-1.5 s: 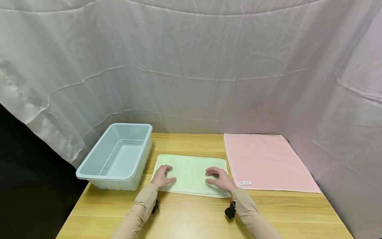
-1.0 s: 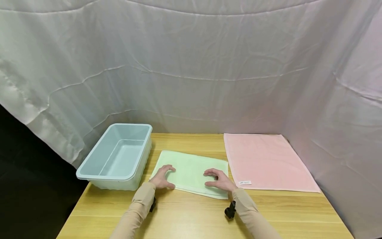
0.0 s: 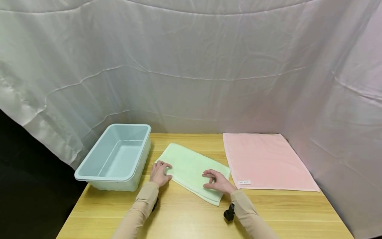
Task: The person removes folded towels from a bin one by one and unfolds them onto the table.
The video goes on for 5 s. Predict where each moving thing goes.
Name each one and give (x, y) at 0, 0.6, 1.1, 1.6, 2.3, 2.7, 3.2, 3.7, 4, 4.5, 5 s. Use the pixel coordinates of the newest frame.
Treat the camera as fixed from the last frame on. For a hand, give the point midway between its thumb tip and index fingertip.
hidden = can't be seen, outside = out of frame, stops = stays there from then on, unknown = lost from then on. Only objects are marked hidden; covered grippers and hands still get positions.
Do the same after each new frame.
left hand: (173, 172) (172, 169) (174, 166) (177, 163) (170, 166) (169, 169) (169, 170) stops
right hand: (204, 179) (202, 181) (201, 182) (197, 182) (188, 179) (182, 180) (178, 179) (179, 180) (181, 180) stops

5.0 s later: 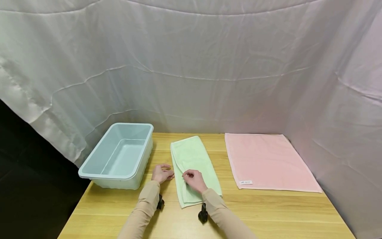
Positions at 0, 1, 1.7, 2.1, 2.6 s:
left hand: (173, 170) (177, 171) (171, 168) (164, 167) (159, 165)
right hand: (184, 177) (189, 172) (201, 167) (213, 167) (227, 169)

